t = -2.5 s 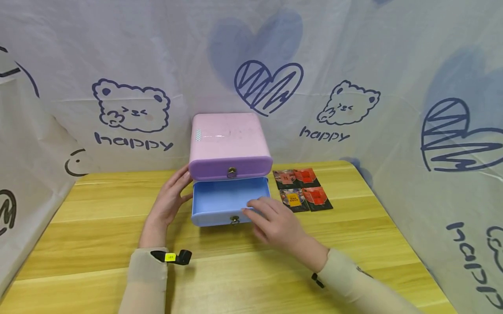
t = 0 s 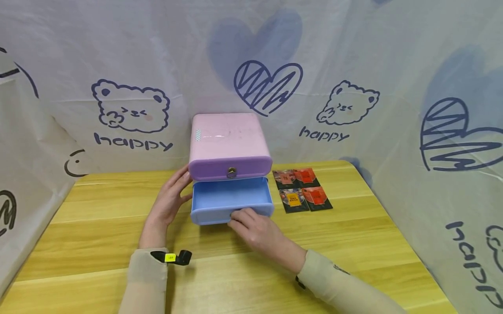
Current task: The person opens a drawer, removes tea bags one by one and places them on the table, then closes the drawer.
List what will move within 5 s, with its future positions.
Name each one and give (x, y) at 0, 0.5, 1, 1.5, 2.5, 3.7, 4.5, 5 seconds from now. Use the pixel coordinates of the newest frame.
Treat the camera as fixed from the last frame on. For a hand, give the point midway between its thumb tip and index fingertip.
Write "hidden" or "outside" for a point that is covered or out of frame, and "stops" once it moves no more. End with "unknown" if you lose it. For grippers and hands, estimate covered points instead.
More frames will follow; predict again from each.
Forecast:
light blue plastic drawer: (232, 202) (231, 201) (231, 197) (231, 194) (230, 187) stops
right hand: (231, 219) (230, 215) (229, 209) (228, 203) (228, 192) (227, 205) stops

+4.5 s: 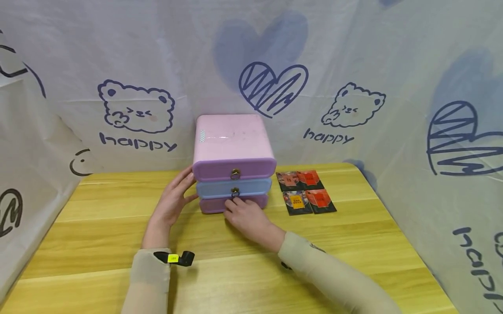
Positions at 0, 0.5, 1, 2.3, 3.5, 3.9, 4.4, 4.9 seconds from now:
purple plastic drawer: (233, 204) (234, 204) (234, 205) (235, 209) (236, 218) (236, 221) stops
right hand: (230, 210) (232, 208) (236, 205) (237, 211) (237, 228) (236, 235) (236, 240) (236, 242)

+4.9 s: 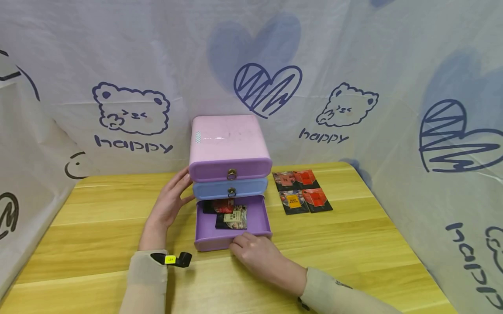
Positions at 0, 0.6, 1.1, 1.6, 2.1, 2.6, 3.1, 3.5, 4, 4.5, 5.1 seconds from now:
black tea bag with cream label: (232, 218) (232, 218) (232, 218) (232, 218) (228, 219) (228, 220) (228, 219) (229, 219) (235, 216) (235, 213) (245, 206)
right hand: (233, 242) (233, 245) (236, 220) (235, 218) (232, 219) (230, 220) (232, 213) (235, 212) (235, 210) (237, 208) (243, 203)

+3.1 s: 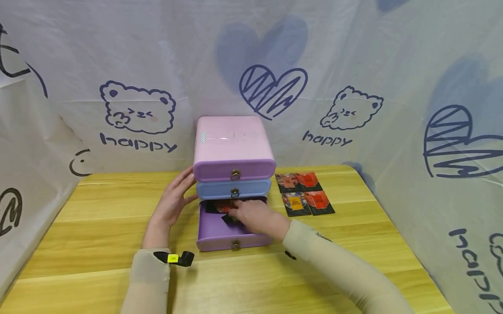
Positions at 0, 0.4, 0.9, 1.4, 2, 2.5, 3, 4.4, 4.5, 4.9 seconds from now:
black tea bag with cream label: (233, 219) (234, 219) (239, 216) (240, 213) (251, 206) (254, 207) (271, 206) (322, 217) (323, 219) (330, 221)
right hand: (235, 214) (238, 213) (237, 210) (239, 209) (246, 204) (256, 203) (271, 204) (318, 215) (320, 217) (325, 220)

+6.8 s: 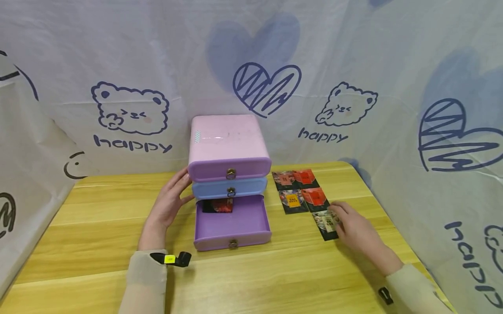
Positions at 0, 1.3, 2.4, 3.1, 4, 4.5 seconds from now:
black tea bag with red print: (218, 206) (218, 206) (211, 206) (209, 207) (213, 214) (215, 218)
right hand: (326, 211) (251, 203) (213, 214) (209, 212) (215, 216) (216, 215)

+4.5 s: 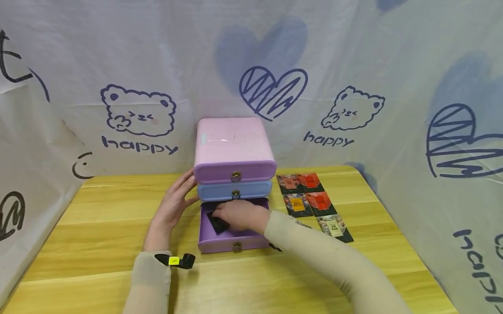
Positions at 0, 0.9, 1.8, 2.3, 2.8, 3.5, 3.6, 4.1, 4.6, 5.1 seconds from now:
black tea bag with red print: (219, 220) (223, 223) (231, 218) (238, 213) (257, 208) (285, 212) (289, 212) (301, 217) (305, 225) (305, 225)
right hand: (220, 217) (225, 215) (237, 212) (244, 208) (261, 206) (286, 209) (290, 210) (303, 216) (305, 222) (306, 223)

